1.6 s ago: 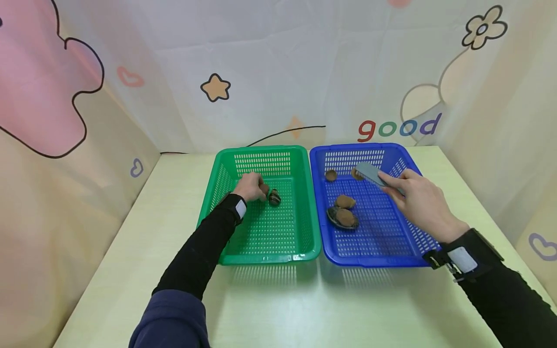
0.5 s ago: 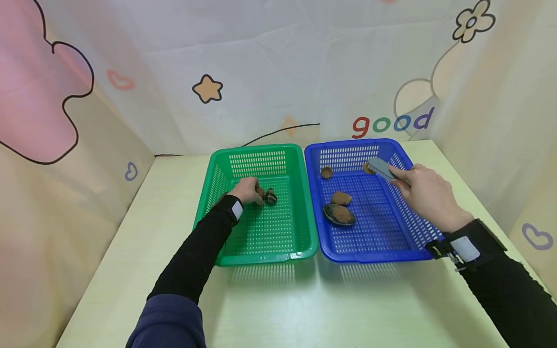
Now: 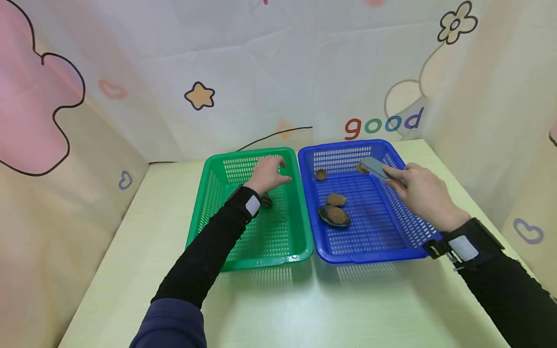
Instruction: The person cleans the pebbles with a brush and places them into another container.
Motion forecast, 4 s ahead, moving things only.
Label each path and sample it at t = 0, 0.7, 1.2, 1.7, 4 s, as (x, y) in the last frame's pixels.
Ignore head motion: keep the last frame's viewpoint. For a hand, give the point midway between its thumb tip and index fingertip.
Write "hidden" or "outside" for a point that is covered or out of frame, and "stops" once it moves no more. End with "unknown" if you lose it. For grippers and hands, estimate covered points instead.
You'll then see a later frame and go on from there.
gray-blue cleaning brush: (382, 171) (382, 171) (391, 169) (393, 173) (405, 181)
small brown mud patch: (361, 168) (359, 168) (366, 180) (374, 187) (374, 187)
left hand: (292, 174) (357, 167) (360, 173) (344, 213) unknown
right hand: (382, 176) (383, 176) (390, 176) (394, 178) (405, 186)

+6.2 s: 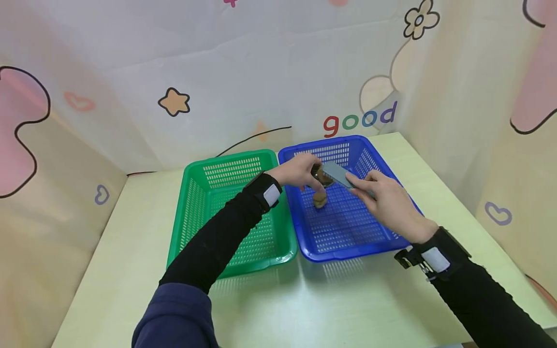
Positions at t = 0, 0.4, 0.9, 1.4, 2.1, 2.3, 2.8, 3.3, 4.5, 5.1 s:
gray-blue cleaning brush: (346, 179) (341, 178) (341, 176) (335, 176) (340, 176) (333, 175) (332, 175) (332, 178) (342, 181) (343, 179)
right hand: (348, 183) (344, 184) (341, 183) (339, 183) (342, 183) (338, 183) (337, 182) (338, 184) (344, 187) (345, 186)

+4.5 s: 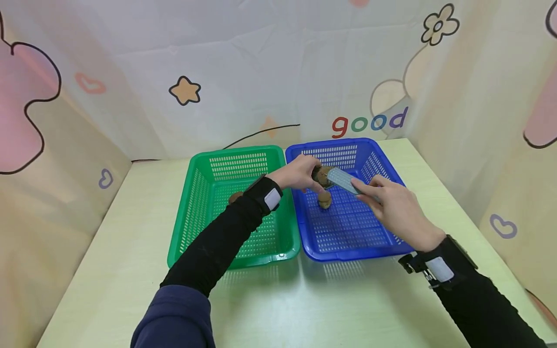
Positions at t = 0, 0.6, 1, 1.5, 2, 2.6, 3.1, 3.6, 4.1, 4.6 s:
gray-blue cleaning brush: (351, 183) (352, 181) (352, 183) (354, 185) (350, 179) (346, 190) (366, 188) (367, 190) (364, 191) (358, 192)
large dark green pebble: (324, 176) (324, 176) (323, 176) (323, 175) (324, 178) (324, 178) (321, 173) (316, 156) (307, 155) (285, 158)
large brown mud patch: (324, 175) (324, 176) (324, 175) (327, 174) (366, 212) stops
left hand: (325, 185) (327, 184) (327, 183) (325, 182) (327, 185) (325, 187) (322, 179) (318, 162) (311, 161) (291, 164)
right hand: (352, 189) (353, 188) (354, 190) (357, 191) (352, 187) (350, 194) (368, 193) (369, 196) (365, 197) (361, 198)

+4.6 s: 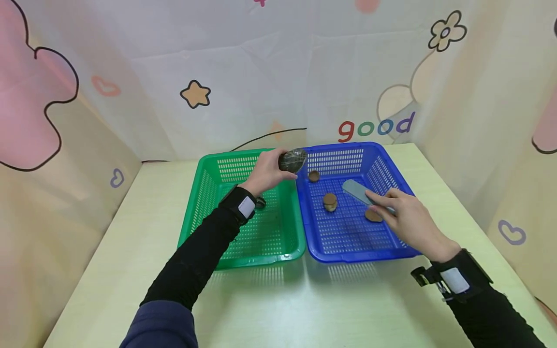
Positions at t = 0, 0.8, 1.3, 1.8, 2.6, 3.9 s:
large dark green pebble: (292, 160) (275, 168) (269, 177) (267, 187) (269, 202) (266, 212)
left hand: (298, 166) (281, 174) (275, 183) (272, 192) (272, 206) (281, 194)

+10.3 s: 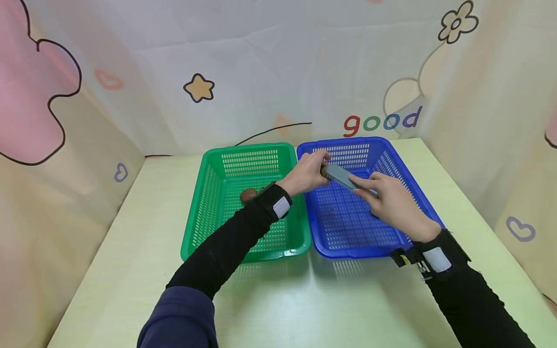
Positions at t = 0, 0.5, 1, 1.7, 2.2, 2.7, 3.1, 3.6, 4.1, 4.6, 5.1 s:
gray-blue cleaning brush: (348, 179) (364, 184) (366, 188) (357, 188) (355, 186) (356, 186) (356, 187) (358, 187) (355, 184) (354, 182) (359, 184)
small tan pebble: (325, 171) (320, 166) (317, 156) (284, 157) (257, 164) (242, 170) hidden hidden hidden (231, 201) (231, 201)
oval brown mud patch: hidden (345, 181) (347, 184) (339, 185) (337, 185) (337, 184) (338, 184) (340, 185) (336, 182) stops
left hand: (331, 170) (324, 165) (322, 155) (291, 157) (265, 164) (251, 169) (238, 185) (240, 195) (271, 177) (321, 173) (334, 174)
right hand: (348, 184) (365, 188) (368, 192) (358, 191) (355, 191) (356, 190) (357, 191) (359, 192) (357, 190) (356, 189) (361, 191)

